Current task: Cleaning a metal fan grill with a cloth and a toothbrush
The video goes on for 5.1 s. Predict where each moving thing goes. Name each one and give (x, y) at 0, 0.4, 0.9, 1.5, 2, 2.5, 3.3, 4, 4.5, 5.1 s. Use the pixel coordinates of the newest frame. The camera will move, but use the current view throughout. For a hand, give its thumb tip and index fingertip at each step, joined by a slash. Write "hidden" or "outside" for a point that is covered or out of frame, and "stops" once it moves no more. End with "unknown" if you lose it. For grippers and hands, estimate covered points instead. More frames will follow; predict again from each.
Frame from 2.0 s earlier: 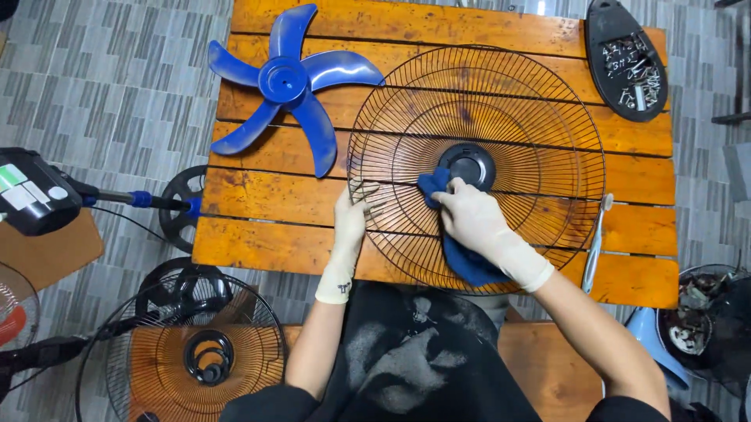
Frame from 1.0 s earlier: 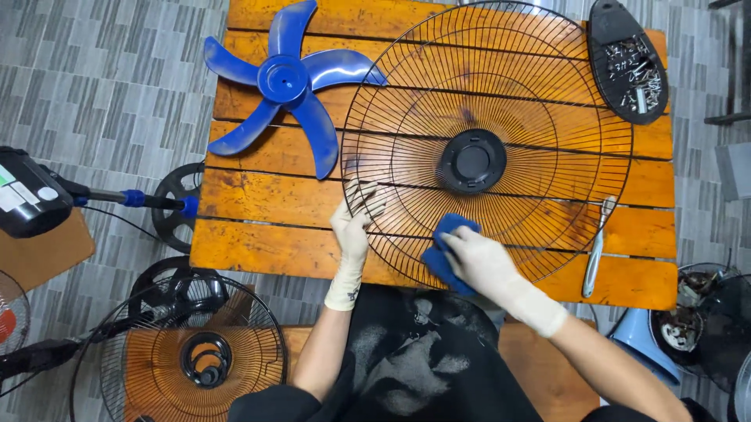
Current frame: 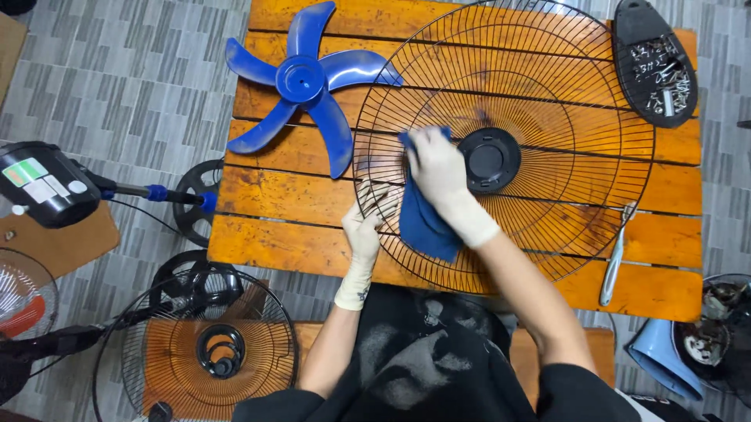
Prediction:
black wire fan grill: (493, 156) (486, 154) (481, 152) (484, 154) (484, 150) (495, 152) (486, 157) (496, 153) (545, 160) (527, 149)
blue cloth: (422, 205) (442, 247) (478, 253) (515, 241) (528, 212) (505, 141) (503, 211) (510, 227) (488, 166) (473, 183)
left hand: (379, 222)/(373, 188) (375, 221)/(364, 188) (372, 221)/(359, 188) (372, 222)/(360, 188) (375, 222)/(364, 188) (378, 226)/(370, 192) (376, 226)/(364, 192) (364, 232)/(353, 200) (373, 238)/(363, 210) (361, 248)/(350, 227)
right hand: (409, 149)/(408, 134) (445, 245)/(443, 235) (475, 242)/(475, 232) (525, 225)/(537, 216) (550, 174)/(561, 168) (456, 92)/(458, 78) (508, 199)/(519, 195) (527, 214)/(531, 198) (444, 168)/(452, 155) (449, 179)/(453, 175)

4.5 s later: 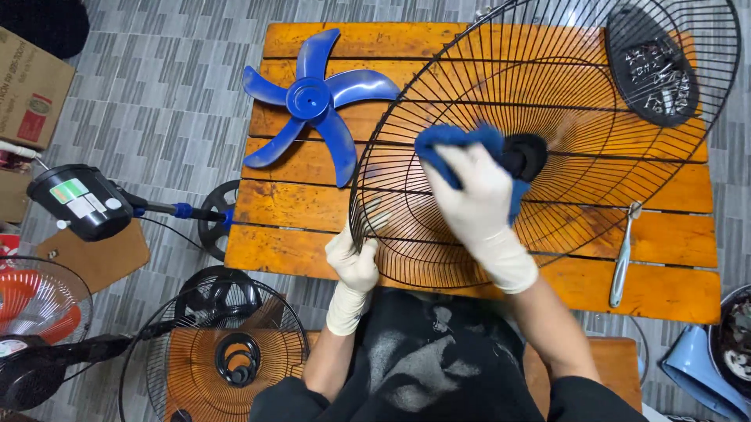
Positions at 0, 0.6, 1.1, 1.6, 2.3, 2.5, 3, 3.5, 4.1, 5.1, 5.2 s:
black wire fan grill: (521, 150) (501, 141) (504, 138) (504, 136) (513, 142) (506, 145) (510, 147) (511, 151) stops
blue cloth: (467, 158) (456, 176) (467, 181) (474, 179) (495, 153) (490, 175) (501, 163) (515, 157) (544, 133) (530, 171) (543, 168)
left hand: (371, 237)/(360, 209) (359, 246)/(347, 226) (354, 241)/(345, 223) (353, 240)/(343, 224) (361, 247)/(351, 233) (355, 243)/(349, 229) (359, 239)/(350, 224) (361, 241)/(350, 223) (366, 246)/(350, 224) (366, 239)/(356, 222) (366, 241)/(359, 226)
right hand: (429, 164)/(434, 150) (435, 174)/(437, 170) (458, 163)/(462, 158) (463, 147)/(468, 141) (487, 124)/(495, 124) (490, 138)/(500, 135) (502, 122)/(516, 116) (534, 107)/(545, 101) (566, 85)/(581, 78) (539, 141)/(554, 143) (562, 125)/(578, 127)

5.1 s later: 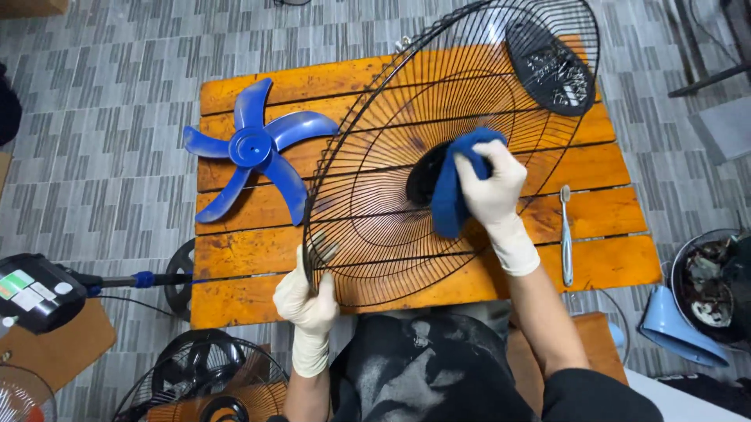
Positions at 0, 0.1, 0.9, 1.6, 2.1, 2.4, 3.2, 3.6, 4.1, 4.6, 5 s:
black wire fan grill: (441, 162) (444, 165) (436, 165) (436, 161) (430, 161) (424, 158) (421, 162) (419, 158) (423, 160) stops
blue cloth: (458, 178) (468, 174) (472, 182) (481, 173) (476, 185) (469, 185) (446, 219) (427, 215) (420, 223) (426, 211) (424, 208)
left hand: (324, 271)/(310, 256) (324, 273)/(313, 259) (322, 271)/(316, 261) (325, 268)/(316, 263) (324, 272)/(316, 267) (321, 275)/(310, 265) (319, 275)/(305, 261) (324, 272)/(308, 258) (328, 273)/(314, 262) (327, 278)/(320, 271) (328, 277)/(321, 270)
right hand: (459, 151)/(471, 151) (474, 134)/(486, 134) (468, 151)/(476, 149) (480, 150)/(489, 145) (478, 166)/(487, 160) (468, 170)/(477, 165) (425, 209)/(433, 206) (406, 208)/(415, 205) (406, 218)/(414, 214) (423, 201)/(428, 197) (413, 207)/(416, 204)

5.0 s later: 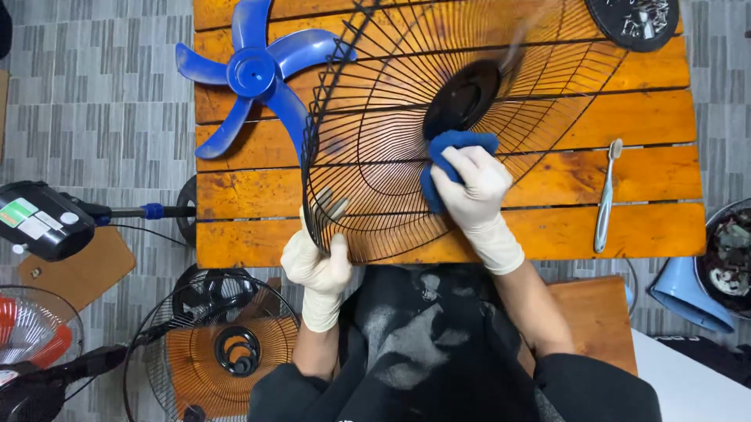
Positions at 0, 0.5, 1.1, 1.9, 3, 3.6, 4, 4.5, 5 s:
black wire fan grill: (461, 101) (459, 104) (455, 104) (459, 102) (451, 101) (448, 98) stops
blue cloth: (451, 162) (477, 160) (478, 173) stops
toothbrush: (607, 196) (607, 196) (609, 191) (482, 163) (482, 142) (486, 132) (493, 129) (491, 122) (513, 96)
left hand: (336, 232)/(328, 225) (335, 229)/(327, 223) (323, 223)/(305, 202) (324, 219)/(317, 208) (315, 222)/(310, 210) (313, 222)/(311, 208) (311, 217)/(310, 206) (312, 214)/(307, 198) (310, 214)/(311, 206)
right hand: (436, 158)/(441, 156) (454, 166)/(457, 162) (600, 198)/(618, 200) (490, 163)/(498, 169) (489, 139)/(494, 152) (495, 131)/(496, 137) (500, 125)/(505, 135) (498, 118)/(506, 114) (524, 89)/(539, 79)

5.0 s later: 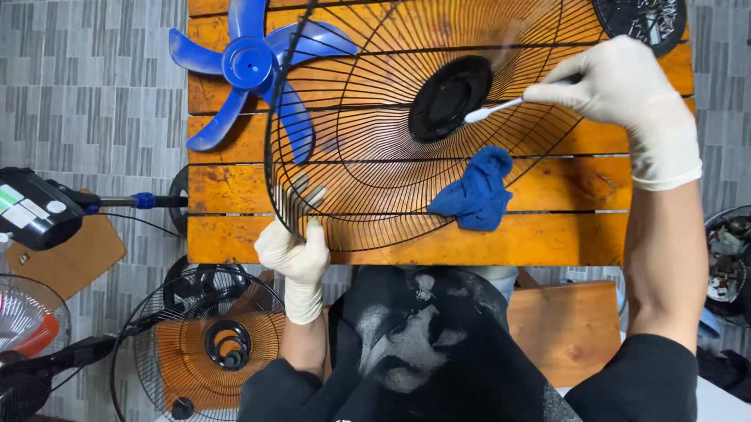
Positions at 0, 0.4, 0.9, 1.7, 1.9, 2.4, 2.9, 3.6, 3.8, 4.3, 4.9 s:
black wire fan grill: (449, 98) (452, 102) (450, 102) (437, 94) (444, 96) (437, 91) (432, 90) (439, 97) (437, 94) (431, 93) (438, 96)
toothbrush: (516, 102) (510, 111) (481, 143) (440, 149) (456, 153) (439, 163) (440, 153) (438, 170) (436, 158) (436, 151) (524, 199)
left hand: (305, 216)/(306, 207) (306, 216)/(294, 195) (310, 226)/(304, 210) (306, 222)/(301, 209) (306, 219)/(301, 207) (308, 221)/(300, 207) (306, 217)/(298, 200) (309, 218)/(298, 199) (309, 220)/(296, 199) (306, 218)/(287, 193) (306, 217)/(289, 193)
right hand: (529, 96)/(544, 86) (517, 110)/(539, 94) (483, 142)/(487, 148) (451, 145)/(453, 172) (468, 153)/(470, 170) (448, 172)/(449, 193) (448, 163)/(445, 190) (443, 181)/(442, 206) (441, 169)/(443, 193) (444, 160)/(441, 183) (533, 210)/(531, 229)

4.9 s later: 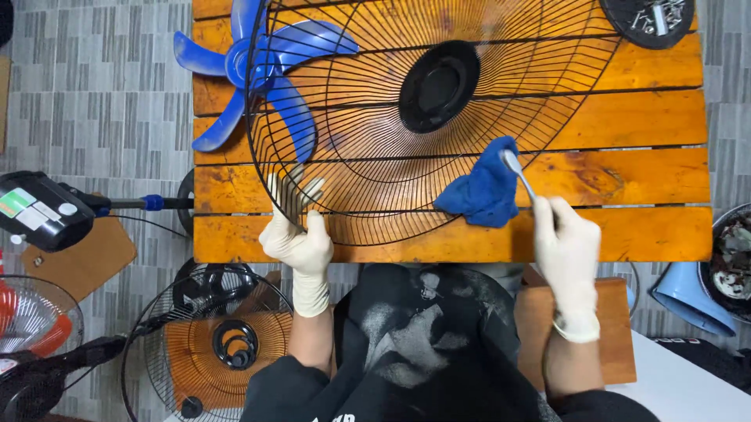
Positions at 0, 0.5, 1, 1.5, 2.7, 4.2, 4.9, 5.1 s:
toothbrush: (529, 190) (453, 147) (457, 149) (459, 143) (430, 136) (421, 140) (589, 102) (640, 167)
left hand: (309, 213)/(291, 189) (306, 216)/(287, 187) (310, 213)/(285, 182) (311, 215)/(285, 186) (314, 214)/(299, 190) (314, 217)/(303, 197) (311, 213)/(311, 208) (311, 212)/(297, 192)
right hand: (538, 201)/(537, 220) (459, 157)/(457, 178) (461, 160)/(463, 183) (465, 155)/(464, 181) (435, 151)/(433, 173) (427, 152)/(416, 179) (592, 126)/(571, 140) (633, 179)/(641, 177)

